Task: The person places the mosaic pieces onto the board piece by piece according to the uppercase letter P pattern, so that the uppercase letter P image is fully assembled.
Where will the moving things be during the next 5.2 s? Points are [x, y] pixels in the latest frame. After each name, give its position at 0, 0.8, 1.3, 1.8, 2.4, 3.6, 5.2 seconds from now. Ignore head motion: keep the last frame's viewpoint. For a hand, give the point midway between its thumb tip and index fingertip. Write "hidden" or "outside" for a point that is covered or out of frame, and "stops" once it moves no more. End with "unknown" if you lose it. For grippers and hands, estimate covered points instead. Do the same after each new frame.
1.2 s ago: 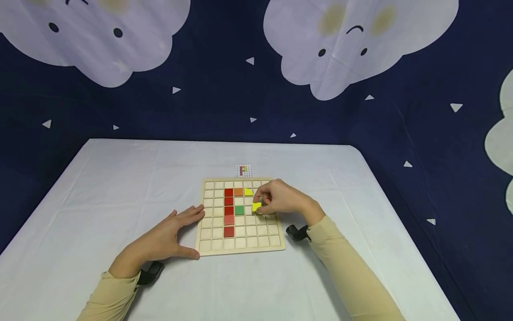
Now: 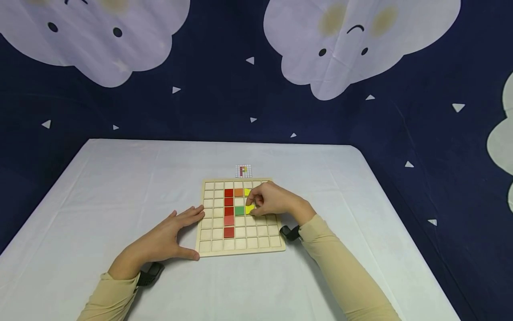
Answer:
right hand: [250, 212] [250, 212] [258, 207] [273, 200] [285, 203] [286, 206] unknown

